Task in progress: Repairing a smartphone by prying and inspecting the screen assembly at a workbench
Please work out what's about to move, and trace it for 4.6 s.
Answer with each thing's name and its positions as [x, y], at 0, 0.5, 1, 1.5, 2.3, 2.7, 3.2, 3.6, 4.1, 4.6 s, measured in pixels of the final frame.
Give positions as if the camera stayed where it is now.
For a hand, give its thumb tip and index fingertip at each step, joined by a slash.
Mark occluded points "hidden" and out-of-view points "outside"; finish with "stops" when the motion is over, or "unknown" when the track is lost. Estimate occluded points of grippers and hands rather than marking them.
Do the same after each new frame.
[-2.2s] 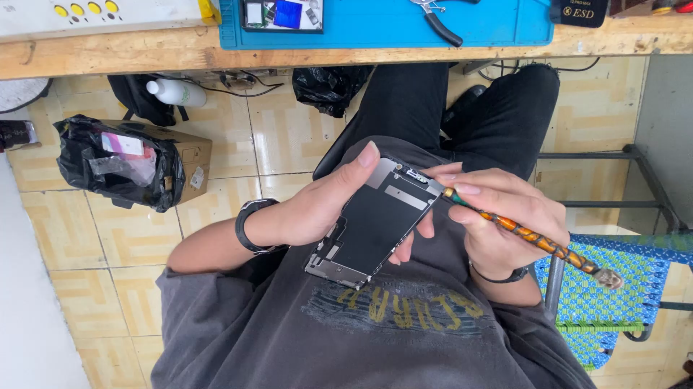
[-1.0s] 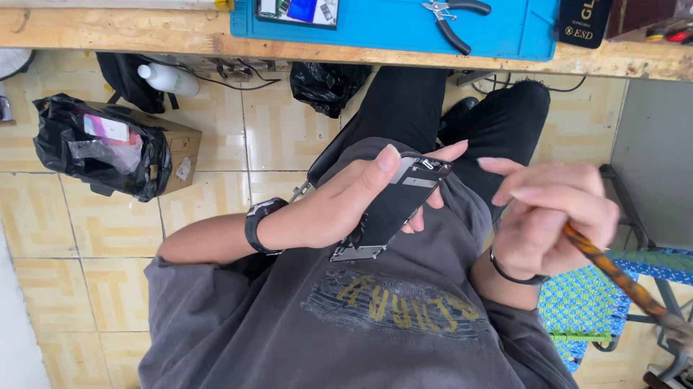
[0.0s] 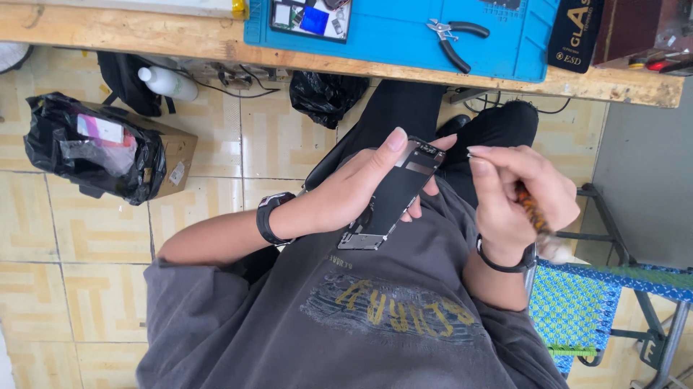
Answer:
phone screen assembly: [394, 197] [395, 185] [382, 156] [382, 174] [531, 324] [530, 312] [522, 302] [516, 299] [511, 287] [508, 286]
orange patterned pry tool: [531, 210] hidden hidden hidden [688, 364] [639, 362] [611, 348] [601, 342] [589, 331] [604, 332]
left hand: [401, 132]/[453, 145] [411, 117]/[444, 182] [398, 89]/[440, 152] [380, 98]/[452, 128] [548, 261]/[551, 322] [547, 248]/[535, 338] [546, 240]/[537, 324] [541, 238]/[539, 311] [534, 224]/[519, 313] [532, 222]/[518, 314]
right hand: [477, 152]/[481, 147] outside unknown

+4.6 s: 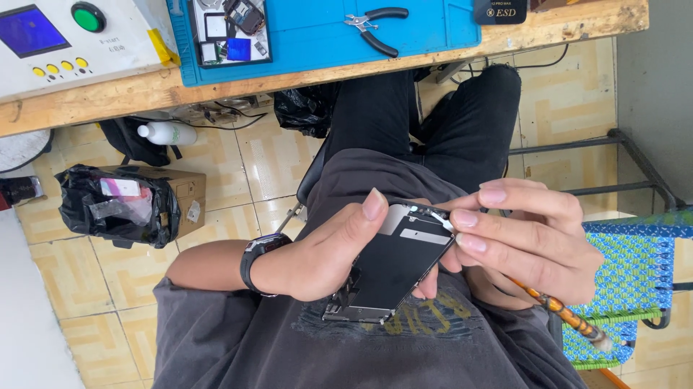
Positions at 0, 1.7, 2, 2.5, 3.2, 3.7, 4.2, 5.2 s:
phone screen assembly: [390, 264] [333, 3] outside outside outside outside outside outside
orange patterned pry tool: [533, 292] hidden outside [414, 33] [397, 29] [397, 23] [396, 21] [403, 29]
left hand: [375, 197]/[428, 289] [361, 3]/outside [374, 15]/outside [376, 19]/outside outside outside outside [374, 15]/outside

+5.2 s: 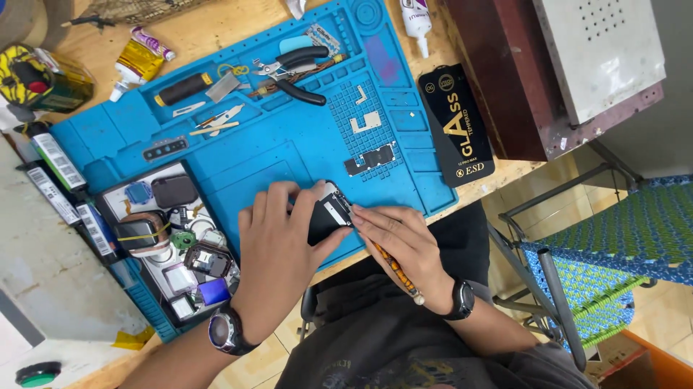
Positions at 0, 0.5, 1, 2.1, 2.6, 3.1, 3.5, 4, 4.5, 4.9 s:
orange patterned pry tool: [390, 263] [386, 256] [383, 252] [380, 248] [381, 248] [381, 245] [381, 247] [382, 246] stops
left hand: [348, 231]/[321, 190] [345, 225]/[319, 190] [344, 215]/[313, 186] [343, 210]/[315, 183] stops

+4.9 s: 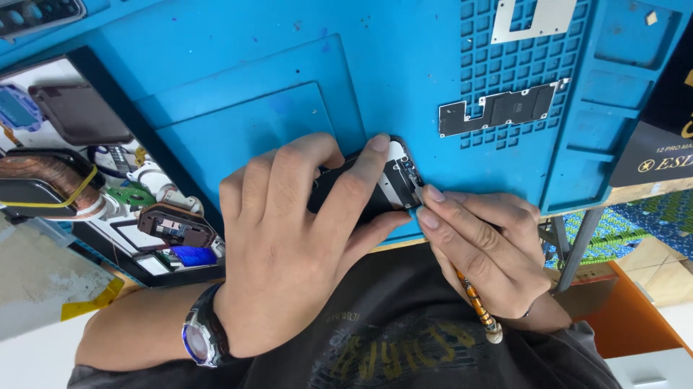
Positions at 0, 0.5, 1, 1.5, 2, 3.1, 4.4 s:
phone screen assembly: [363, 192] [362, 192] [362, 193] [363, 193] [363, 195] [361, 195] [343, 236]
orange patterned pry tool: [461, 277] [463, 276] [460, 277] [456, 277] [459, 275] [456, 273] [490, 293]
left hand: [410, 208]/[379, 145] [408, 207]/[380, 147] [407, 209]/[378, 146] [407, 210]/[378, 147] [411, 216]/[377, 148] [411, 215]/[377, 148] [355, 208]/[306, 197]
right hand: [419, 216]/[422, 212] [420, 215]/[422, 212] [418, 215]/[419, 211] [418, 216]/[419, 210] [421, 222]/[423, 212] [421, 220]/[421, 211] [451, 268]/[450, 240]

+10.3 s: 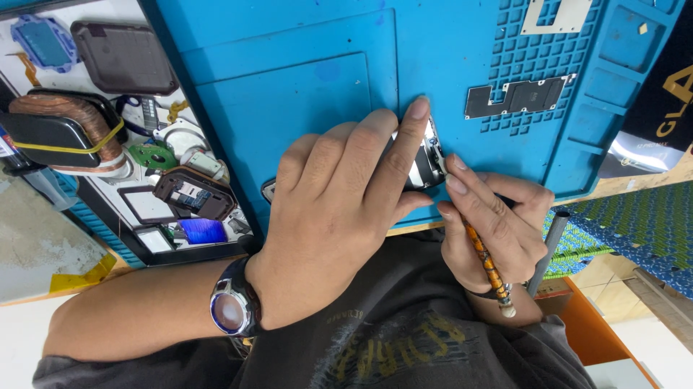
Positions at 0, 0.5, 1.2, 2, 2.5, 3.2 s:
orange patterned pry tool: [478, 241] [465, 238] [474, 241] [493, 248] [564, 314] outside
left hand: [437, 189]/[418, 107] [442, 188]/[418, 106] [440, 186]/[419, 108] [449, 198]/[426, 105] [476, 239]/[453, 250] [441, 288]/[471, 238]
right hand: [440, 205]/[449, 185] [436, 200]/[441, 181] [439, 201]/[445, 183] [457, 225]/[467, 193] [516, 305]/[490, 266] outside/[659, 198]

